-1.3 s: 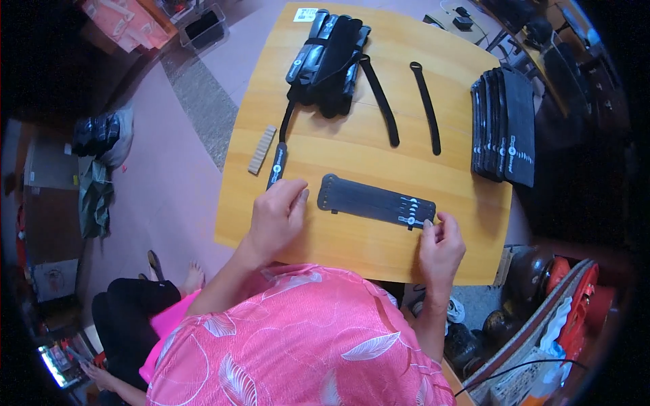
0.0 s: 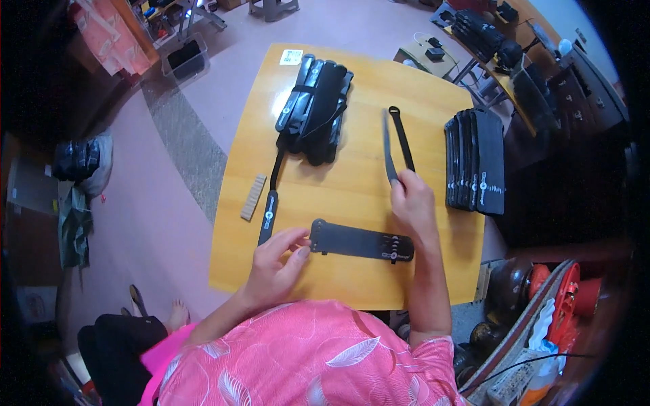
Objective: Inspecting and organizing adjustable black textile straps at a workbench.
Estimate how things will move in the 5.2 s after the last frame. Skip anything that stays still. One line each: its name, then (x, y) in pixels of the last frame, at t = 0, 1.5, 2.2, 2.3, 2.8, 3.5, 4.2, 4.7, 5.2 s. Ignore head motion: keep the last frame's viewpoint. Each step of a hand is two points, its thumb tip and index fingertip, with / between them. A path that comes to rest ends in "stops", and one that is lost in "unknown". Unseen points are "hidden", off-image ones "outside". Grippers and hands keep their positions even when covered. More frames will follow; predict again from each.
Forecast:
black hook-and-loop strap: (387, 148) (359, 256) stops
left hand: (307, 254)/(304, 232) (304, 251)/(304, 250) (307, 248)/(305, 246) (307, 248)/(304, 246) (308, 247)/(304, 245) (311, 246)/(305, 245) (314, 268)/(324, 253) (336, 280)/(357, 237) (313, 261)/(317, 257)
right hand: (397, 185)/(398, 184) (411, 260)/(409, 262) (413, 260)/(411, 262) (413, 260)/(411, 263) (412, 260)/(411, 263) (412, 259)/(415, 265) (359, 281)/(368, 258) (411, 263)/(409, 255) (412, 174)/(420, 174)

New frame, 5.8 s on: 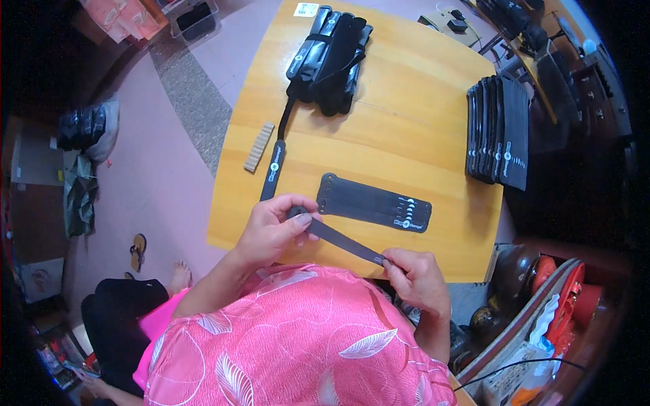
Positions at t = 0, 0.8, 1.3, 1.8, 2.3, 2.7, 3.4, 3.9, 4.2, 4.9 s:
black hook-and-loop strap: (343, 242) (370, 227) (367, 223) (370, 223) (369, 222) (365, 223) stops
black strap bunch with white logo: (271, 180) (271, 180) (271, 180) (271, 180) (271, 180) (271, 180) (271, 180) (268, 170) (302, 230) (323, 239)
left hand: (310, 219)/(316, 205) (312, 220)/(314, 219) (313, 214)/(312, 209) (311, 212)/(308, 211) (313, 211)/(308, 210) (314, 211)/(307, 210) (322, 244)/(320, 205) (275, 184)/(266, 162) (301, 234)/(311, 209) (338, 249)/(337, 234)
right hand: (391, 268)/(388, 265) (421, 240)/(418, 239) (424, 233)/(422, 233) (422, 234)/(421, 235) (423, 234)/(422, 235) (422, 233)/(428, 243) (372, 233)/(402, 199) (394, 234)/(417, 203) (357, 229)/(356, 210) (354, 247)/(352, 238)

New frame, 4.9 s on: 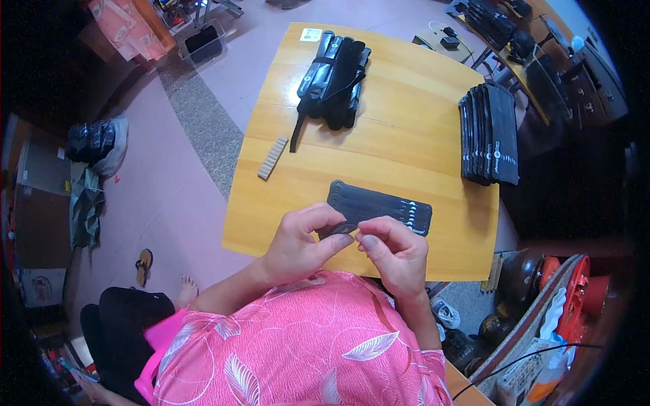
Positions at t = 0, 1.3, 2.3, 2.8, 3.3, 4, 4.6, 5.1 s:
black strap bunch with white logo: (335, 230) (349, 231) (341, 231) (302, 224) (216, 193) (289, 202) (332, 219) (341, 211)
black hook-and-loop strap: hidden hidden hidden (326, 218) (453, 102) (421, 115) stops
left hand: (348, 242)/(347, 229) (353, 241)/(362, 229) (339, 230)/(342, 229) (300, 180)/(311, 189) (172, 153)/(180, 149) (293, 180)/(304, 175) (332, 218)/(335, 215) (339, 218)/(341, 211)
right hand: (362, 239)/(361, 231) (363, 238)/(355, 233) (353, 234)/(351, 239) (341, 225)/(344, 234) (486, 133)/(478, 130) (444, 163)/(441, 167) (343, 220)/(344, 220) (350, 215)/(342, 218)

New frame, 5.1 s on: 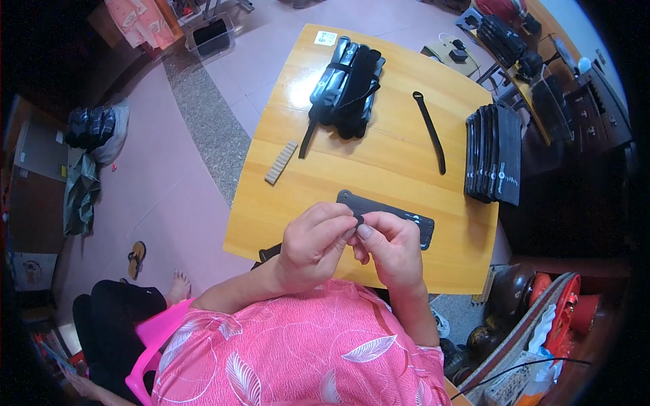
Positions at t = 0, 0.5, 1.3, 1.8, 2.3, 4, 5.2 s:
black strap bunch with white logo: (352, 223) (354, 233) (355, 227) (336, 247) (318, 266) (266, 187) (315, 171)
black hook-and-loop strap: hidden hidden hidden hidden hidden (488, 58) (418, 230)
left hand: (350, 230)/(354, 224) (344, 242)/(350, 233) (342, 237)/(352, 233) (336, 232)/(331, 233) (331, 238)/(327, 247) (181, 213)/(193, 226) (348, 210)/(355, 199)
right hand: (361, 228)/(352, 229) (359, 239)/(356, 243) (356, 235)/(349, 247) (347, 237)/(348, 245) (339, 245)/(335, 253) (540, 68)/(537, 71) (482, 232)/(481, 226)

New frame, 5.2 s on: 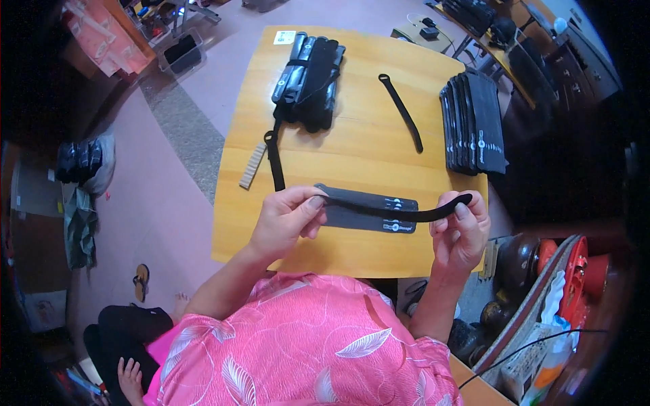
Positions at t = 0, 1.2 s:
black hook-and-loop strap: (394, 214) (362, 234)
left hand: (319, 203)/(326, 191) (312, 231)/(313, 230)
right hand: (464, 207)/(462, 200) (417, 240)/(414, 234)

